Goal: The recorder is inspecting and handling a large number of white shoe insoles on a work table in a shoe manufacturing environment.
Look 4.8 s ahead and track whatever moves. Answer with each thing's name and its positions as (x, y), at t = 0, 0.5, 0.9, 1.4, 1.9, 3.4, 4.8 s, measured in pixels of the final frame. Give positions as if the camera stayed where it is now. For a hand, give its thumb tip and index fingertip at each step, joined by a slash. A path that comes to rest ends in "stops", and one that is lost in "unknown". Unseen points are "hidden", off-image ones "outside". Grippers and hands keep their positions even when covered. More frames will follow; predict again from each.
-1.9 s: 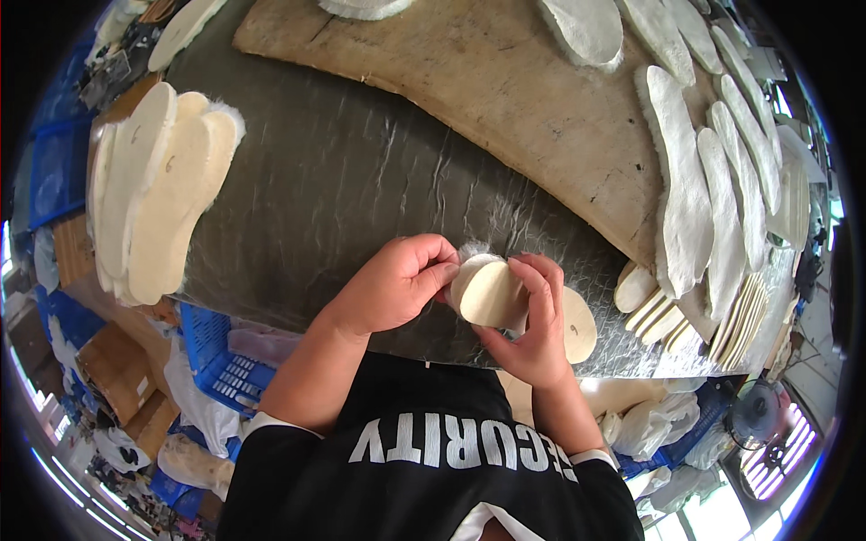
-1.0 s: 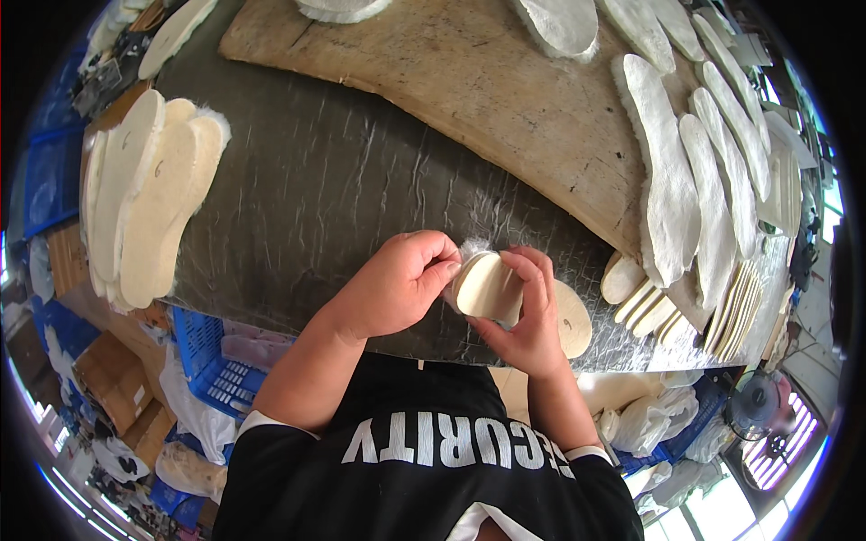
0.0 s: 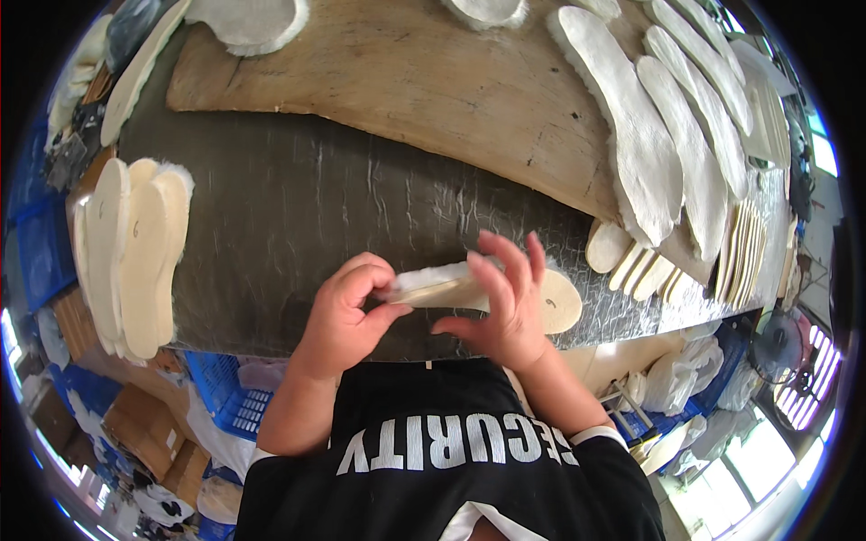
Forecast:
fleece-lined cream insole: (474, 289) (463, 289) (446, 286) (443, 292) (454, 323) (448, 335) (421, 276)
left hand: (401, 311)/(393, 293) (416, 319)/(398, 280) (398, 306)/(380, 290) (367, 335)/(364, 200) (449, 332)/(465, 288) (479, 351)/(498, 346) (377, 359)/(370, 310)
right hand: (441, 322)/(467, 259) (466, 306)/(478, 283) (492, 302)/(505, 271) (494, 281)/(480, 298) (482, 312)/(465, 328) (518, 367)/(526, 346) (529, 347)/(569, 312)

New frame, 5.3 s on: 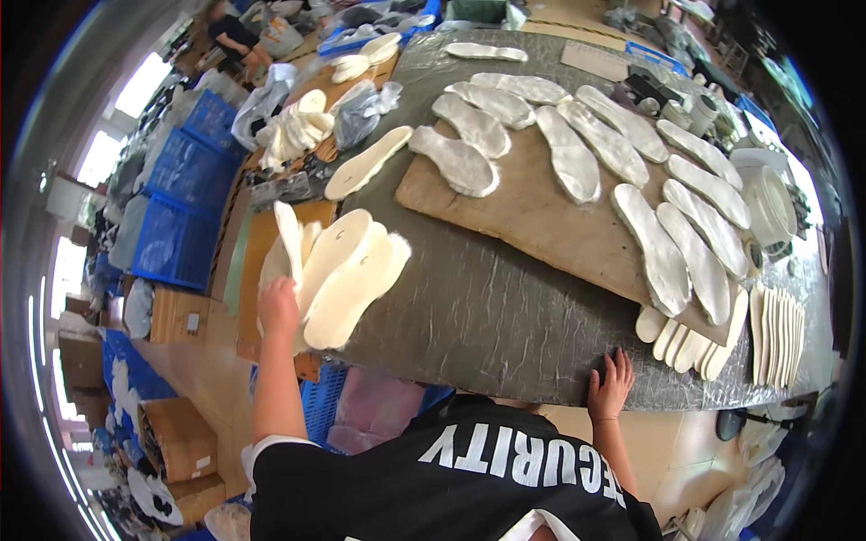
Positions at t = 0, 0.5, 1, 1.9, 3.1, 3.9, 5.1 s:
fleece-lined cream insole: (288, 250) (331, 263) stops
white fleece insole liner: (456, 162) (460, 159) (546, 292) (611, 352) (611, 352) (621, 364) (622, 364)
cream felt insole: (729, 333) (729, 333) (729, 333) (746, 334) (663, 347) (621, 364) (618, 365)
left hand: (289, 293)/(289, 287) (477, 199)/(475, 195) (579, 336)/(575, 335) (699, 379)/(715, 367) (643, 378)/(632, 334) (586, 384)/(604, 350) (586, 385)/(602, 350)
right hand: (593, 375)/(607, 358) (595, 372)/(609, 356) (611, 370)/(622, 357) (715, 367)/(722, 362) (626, 408)/(634, 388) (620, 395)/(622, 374) (622, 393)/(623, 374)

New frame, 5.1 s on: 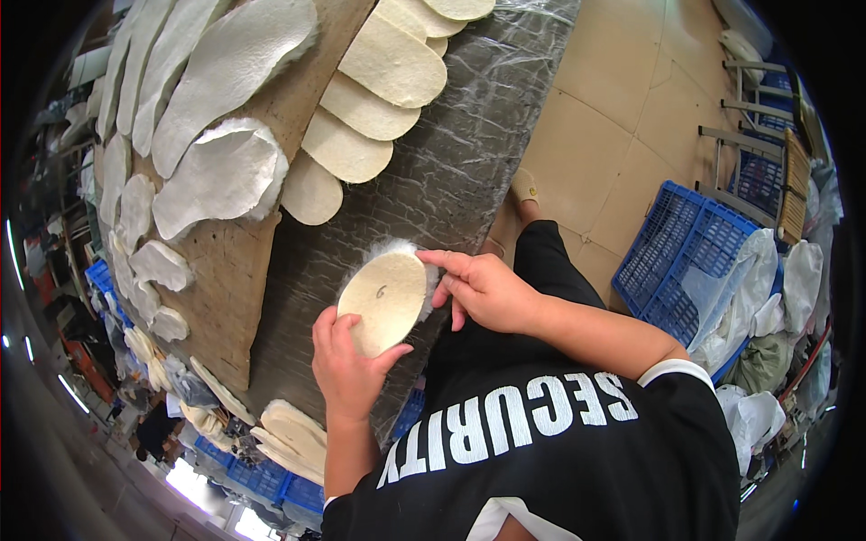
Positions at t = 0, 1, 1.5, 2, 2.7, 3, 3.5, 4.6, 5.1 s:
white fleece insole liner: (399, 253) (324, 325) (320, 319) (322, 312) (323, 305) (320, 312) (309, 344) (300, 379) (277, 420)
cream felt insole: (380, 304) (358, 335) (353, 332) (346, 334) (348, 329) (346, 332) (341, 345) (324, 363) (321, 390)
left hand: (407, 349)/(354, 321) (334, 371)/(324, 365) (325, 362)/(321, 361) (318, 352)/(316, 355) (323, 343)/(320, 345) (327, 343)/(322, 345) (317, 382)/(308, 379) (327, 381)/(329, 379) (319, 405)/(320, 406)
right hand: (448, 284)/(419, 256) (412, 335)/(362, 312) (408, 342)/(364, 313) (390, 352)/(357, 325) (390, 345)/(357, 321) (376, 360)/(339, 335) (375, 357)/(332, 334) (347, 395)/(301, 390) (350, 398)/(297, 395)

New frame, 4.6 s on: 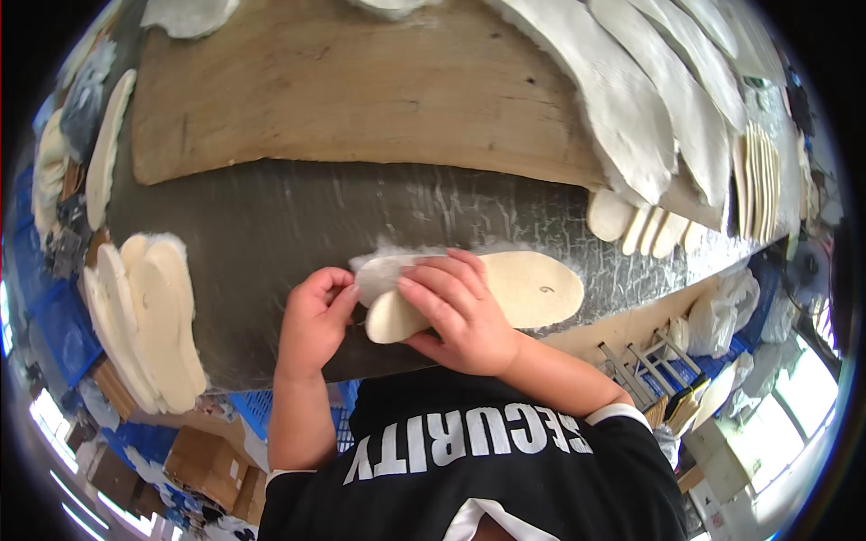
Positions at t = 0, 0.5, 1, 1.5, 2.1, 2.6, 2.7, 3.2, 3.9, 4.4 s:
white fleece insole liner: (392, 268) (382, 290) (383, 292) (386, 290) (376, 311) (374, 303) (373, 316) (377, 289) (394, 275) (434, 310)
cream felt insole: (487, 293) (443, 316) (437, 317) (442, 313) (430, 325) (429, 321) (429, 321) (426, 309) (433, 307) (451, 294)
left hand: (354, 288)/(356, 287) (366, 321)/(365, 323) (374, 325)/(370, 329) (374, 328)/(369, 330) (369, 338)/(362, 337) (367, 327)/(360, 329) (365, 326)/(359, 325) (385, 323)/(368, 318) (354, 323)/(340, 304) (373, 333)/(336, 293)
right hand: (411, 336)/(398, 287) (417, 344)/(399, 292) (419, 344)/(403, 285) (418, 341)/(401, 282) (382, 343)/(377, 300) (371, 310)/(378, 304) (376, 303)/(383, 298) (379, 315)/(375, 273) (423, 307)/(417, 273) (433, 243)/(428, 264)

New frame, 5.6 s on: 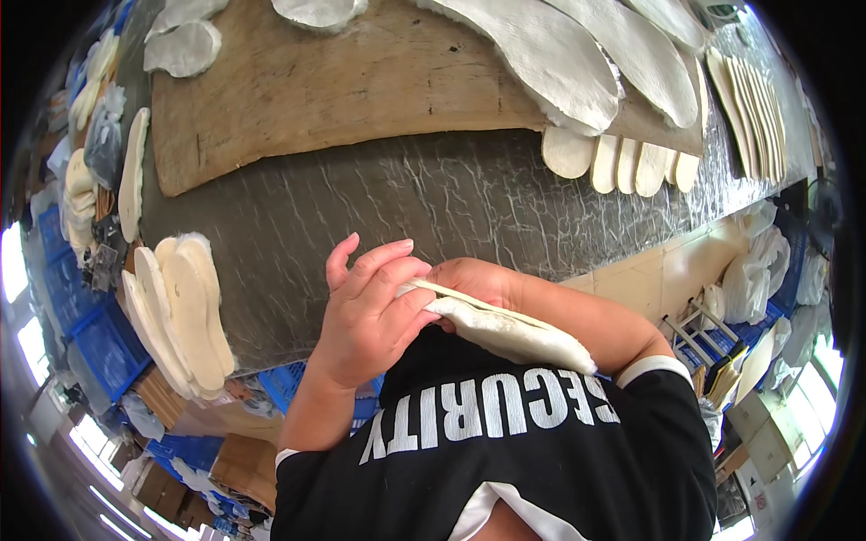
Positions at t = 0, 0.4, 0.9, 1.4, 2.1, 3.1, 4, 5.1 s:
white fleece insole liner: (490, 333) (502, 340) (503, 332) (470, 330) (459, 339) (455, 266) (134, 341) hidden
cream felt insole: (480, 306) (490, 315) (491, 308) (464, 304) (455, 316) hidden (142, 338) hidden
white fleece insole liner: (541, 54) (541, 54) (541, 54) (541, 54) (541, 54) (541, 54) (541, 54) (562, 299)
left hand: (429, 313)/(422, 304) (439, 309)/(443, 308) (441, 315)/(434, 315) (441, 314)/(437, 309) (424, 334)/(408, 312) (435, 309)/(409, 250) (136, 360)/(137, 355) (399, 183)/(388, 164)
right hand: (408, 285)/(403, 306) (418, 310)/(413, 324) (492, 301)/(469, 287) (475, 323)/(480, 305) (482, 328)/(492, 317) (502, 266)/(520, 197) (521, 248)/(534, 215) (554, 335)/(554, 330)

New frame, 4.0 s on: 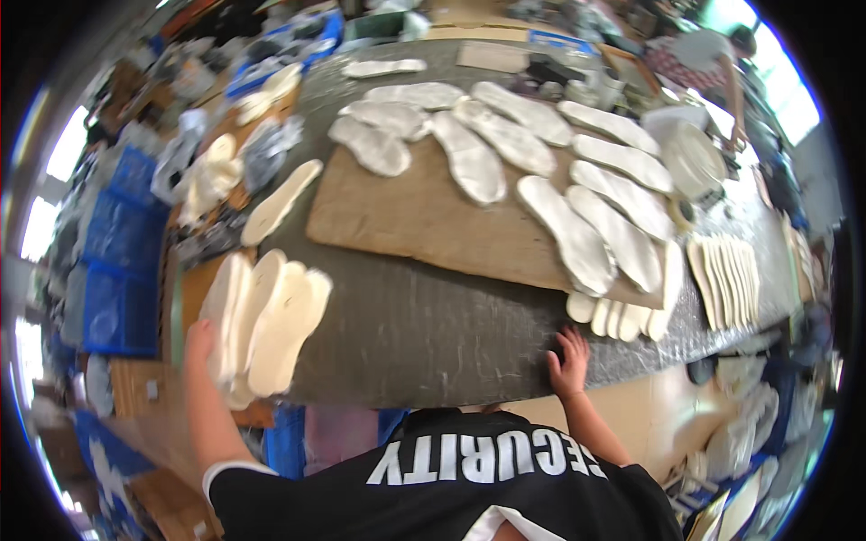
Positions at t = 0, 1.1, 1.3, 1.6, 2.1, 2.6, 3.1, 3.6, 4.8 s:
white fleece insole liner: (568, 234) (581, 348) (613, 365) (664, 375) (664, 375) (664, 375) (664, 375) (619, 350) (612, 363)
cream felt insole: (667, 291) (667, 291) (667, 291) (667, 291) (681, 285) (737, 295) (590, 291) (550, 363) (562, 363)
left hand: (208, 327)/(208, 325) (494, 304)/(490, 294) (471, 343)/(469, 334) (451, 361)/(448, 356) (641, 364)/(656, 350) (688, 322)/(685, 320) (637, 327)/(607, 291) (536, 384)/(551, 348) unknown
right hand: (547, 356)/(558, 337) (562, 403)/(563, 399) (582, 400)/(583, 396) (604, 401)/(608, 395) (673, 332)/(675, 329) (726, 347)/(731, 345) (609, 394)/(622, 369) (573, 386)/(581, 381) (582, 383)/(586, 376)

